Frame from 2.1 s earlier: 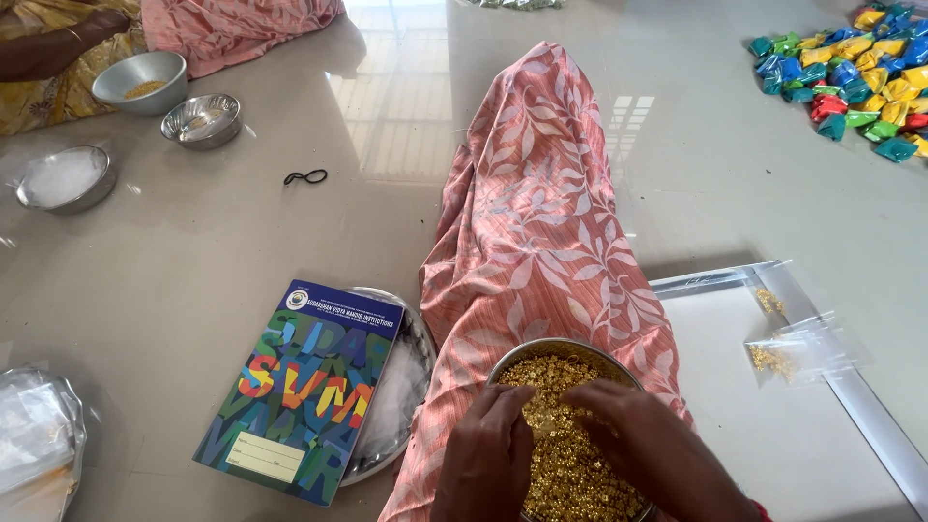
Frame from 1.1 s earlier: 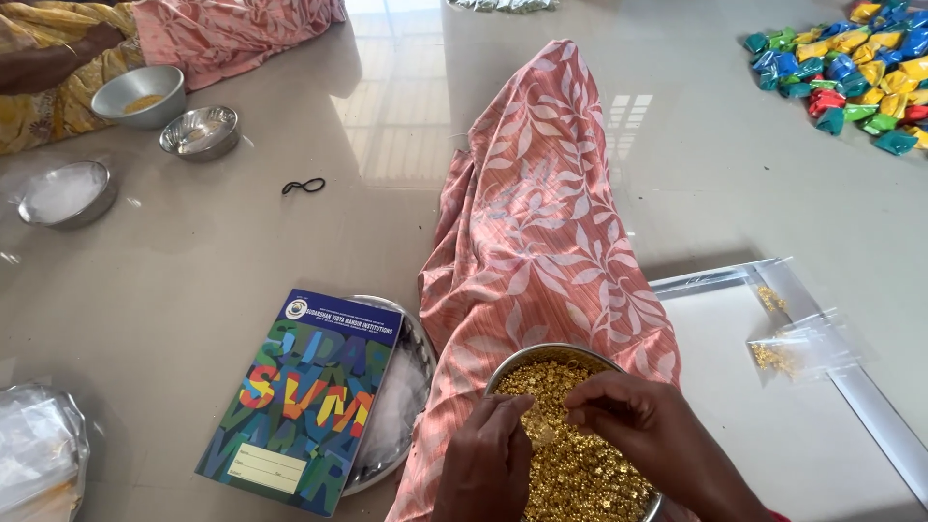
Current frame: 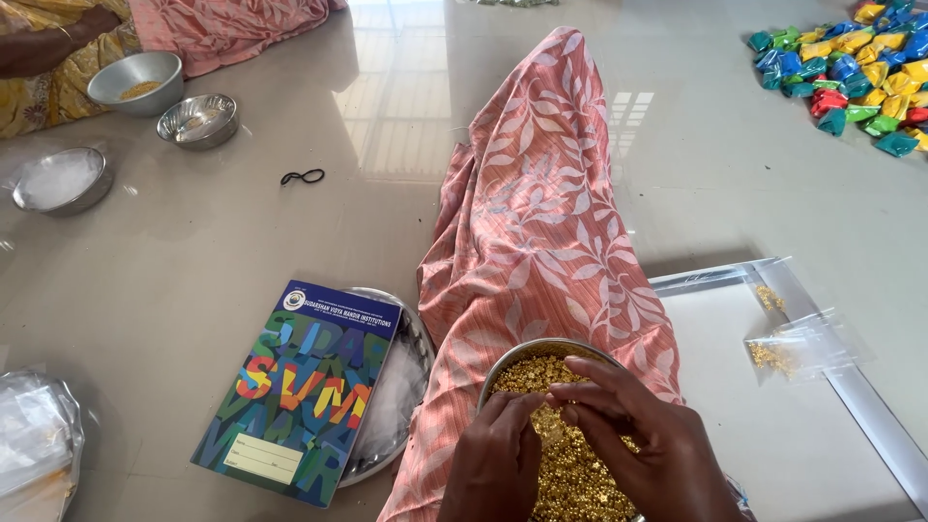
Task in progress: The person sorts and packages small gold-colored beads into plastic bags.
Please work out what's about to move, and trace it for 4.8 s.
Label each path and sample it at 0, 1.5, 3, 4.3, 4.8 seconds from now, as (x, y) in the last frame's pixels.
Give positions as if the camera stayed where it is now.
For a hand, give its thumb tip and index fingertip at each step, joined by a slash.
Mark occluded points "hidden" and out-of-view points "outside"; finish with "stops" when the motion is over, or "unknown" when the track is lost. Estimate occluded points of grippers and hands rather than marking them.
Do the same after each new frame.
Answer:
small clear plastic bag: (547, 421) (537, 422) (807, 335) (793, 346) (814, 326)
left hand: (528, 426)/(540, 396) (524, 391)/(510, 351) (546, 424)/(543, 411) (531, 426)/(532, 413) (532, 428)/(533, 414)
right hand: (578, 423)/(570, 354) (565, 421)/(550, 370) (813, 347)/(809, 335) (799, 357)/(790, 334) (823, 339)/(821, 325)

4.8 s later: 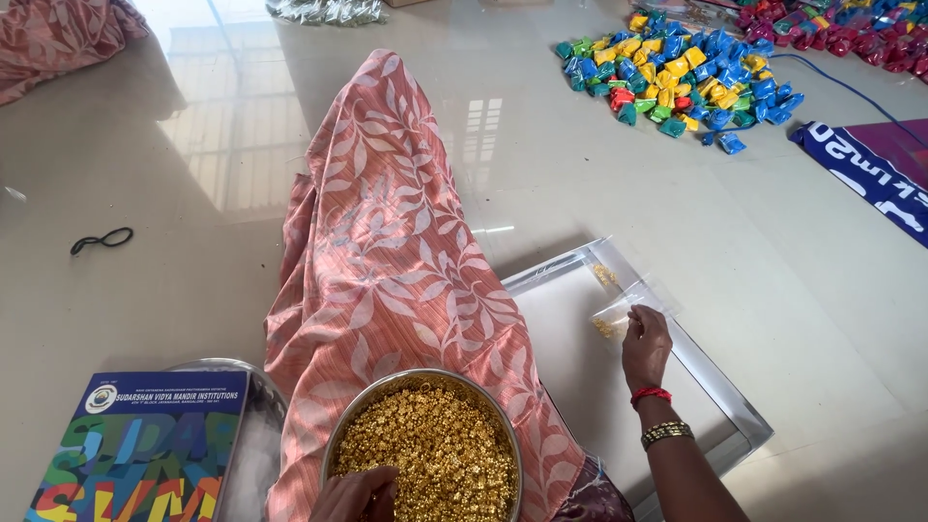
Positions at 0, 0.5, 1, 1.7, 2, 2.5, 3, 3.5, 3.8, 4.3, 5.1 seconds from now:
small clear plastic bag: (626, 310) (625, 315) (629, 310) (632, 310) (630, 309) (631, 312) (630, 311) (603, 335) stops
left hand: (390, 486)/(389, 471) (394, 487)/(390, 472) (390, 487)/(387, 474) (391, 490)/(390, 469) (390, 489)/(388, 472) (391, 492)/(389, 470) (392, 489)/(390, 472) (369, 502)/(366, 487) (189, 521)/(185, 502) outside outside
right hand: (635, 319)/(632, 307) (624, 329)/(621, 316) (599, 348)/(598, 334) (614, 323)/(623, 309) (622, 329)/(630, 319) (621, 334)/(665, 331) (626, 327)/(669, 327) (487, 374)/(476, 379) outside/(345, 509) (391, 518)/(364, 490) (391, 521)/(362, 489)

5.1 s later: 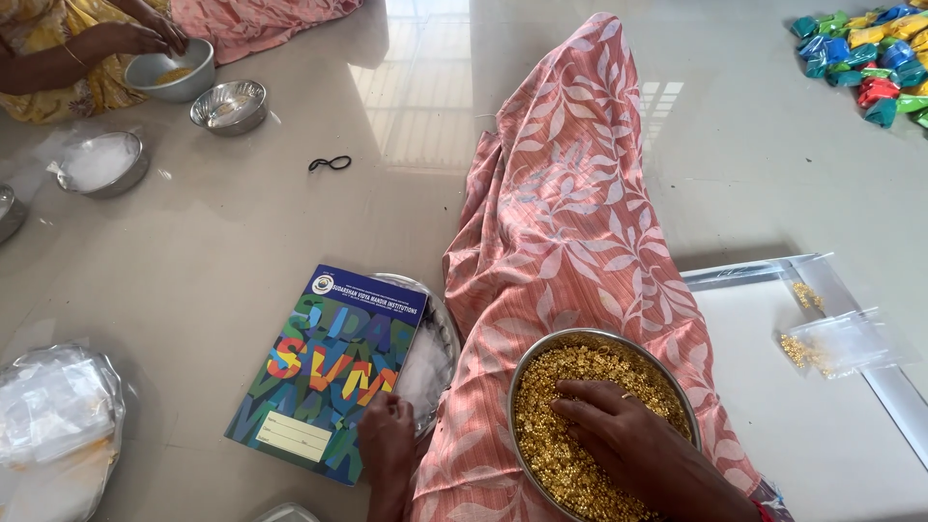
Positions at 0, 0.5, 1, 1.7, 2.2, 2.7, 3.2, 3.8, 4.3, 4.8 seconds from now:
small clear plastic bag: (410, 399) (477, 386) (545, 396) (559, 379) (553, 389) (552, 407) (554, 414) (552, 426) (564, 430) (582, 429)
left hand: (404, 401)/(399, 405) (438, 383)/(449, 378) (509, 390)/(505, 366) (563, 431)/(546, 379) (531, 403)/(533, 384) (524, 400)/(527, 383) (547, 413)/(550, 395) (532, 395)/(535, 388) (549, 406)/(555, 397) (566, 409)/(573, 399)
right hand: (579, 440)/(558, 404) (563, 409)/(547, 360) (576, 402)/(577, 377) (580, 386)/(589, 375) (571, 402)/(567, 375) (555, 429)/(559, 393) (562, 417)/(564, 396) (596, 428)/(578, 386) (601, 416)/(592, 398) (610, 427)/(604, 397)

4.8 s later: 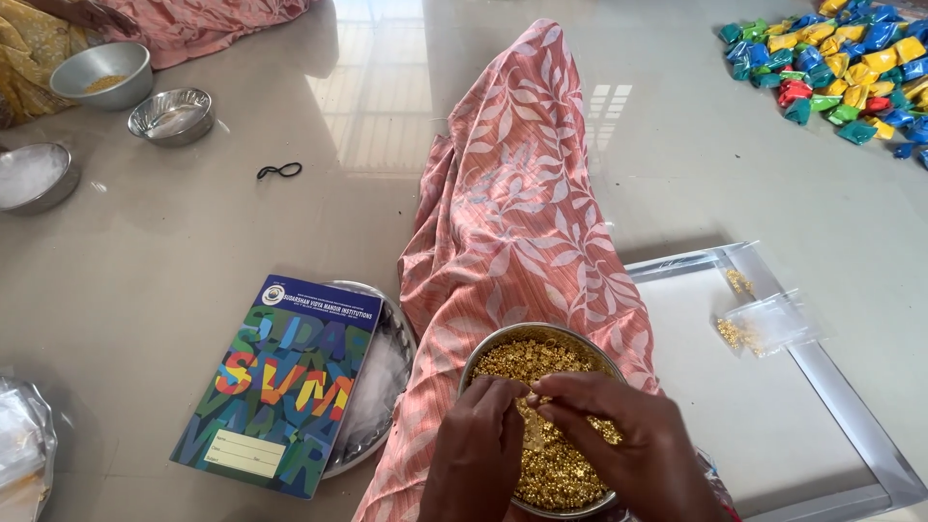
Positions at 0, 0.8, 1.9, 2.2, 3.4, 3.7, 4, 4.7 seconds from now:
right hand: (556, 419)/(550, 390) (573, 409)/(562, 382) (566, 405)/(560, 361) (549, 419)/(545, 373) (566, 440)/(547, 423) (567, 398)/(551, 393) (583, 372)/(559, 369) (562, 412)/(545, 373)

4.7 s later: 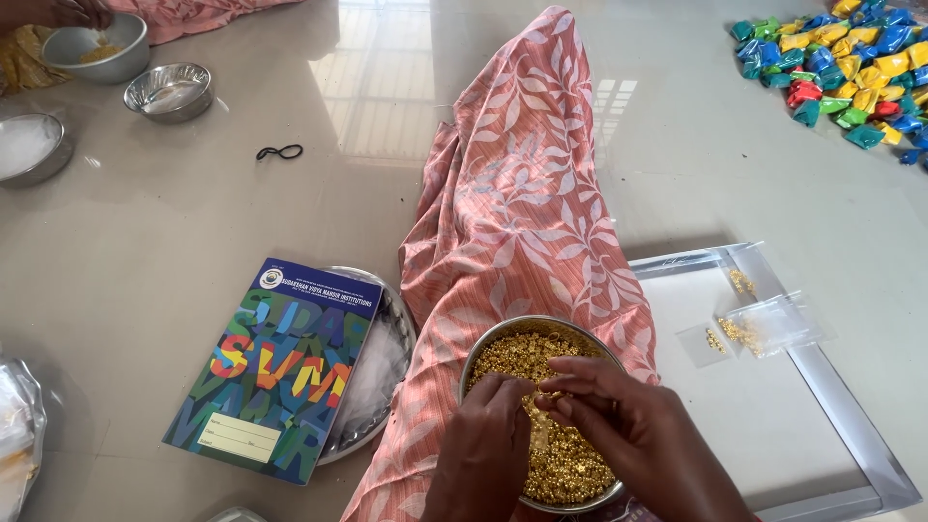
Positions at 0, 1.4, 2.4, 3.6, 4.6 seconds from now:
small clear plastic bag: (538, 426) (554, 402) (723, 336) (757, 321) (777, 322)
left hand: (523, 406)/(531, 387) (534, 394)/(533, 367) (525, 398)/(525, 367) (522, 400)/(523, 371) (526, 400)/(528, 376)
right hand: (566, 408)/(550, 368) (564, 431)/(556, 402) (698, 366)/(702, 351) (788, 324)/(783, 317) (736, 343)/(724, 324)

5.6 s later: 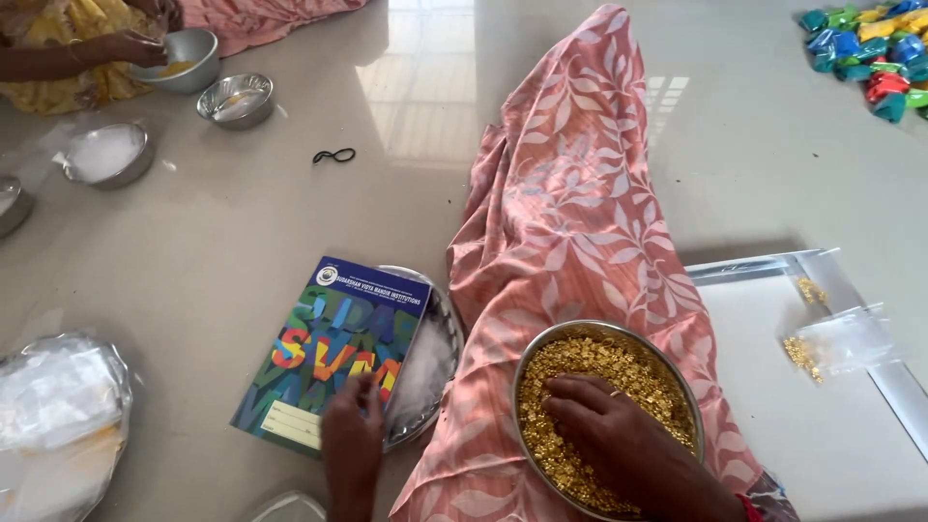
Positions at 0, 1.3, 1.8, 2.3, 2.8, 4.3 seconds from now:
small clear plastic bag: hidden (428, 364) (550, 372) (586, 360) (587, 368) (602, 356)
left hand: (372, 385)/(366, 374) (412, 355)/(422, 354) (513, 360)/(521, 359) (571, 414)/(543, 361) (580, 400)/(570, 361) (581, 346)/(581, 326)
right hand: (563, 439)/(547, 405) (581, 401)/(568, 373) (587, 392)/(581, 355) (620, 362)/(618, 349) (607, 376)/(610, 355) (600, 379)/(599, 337)

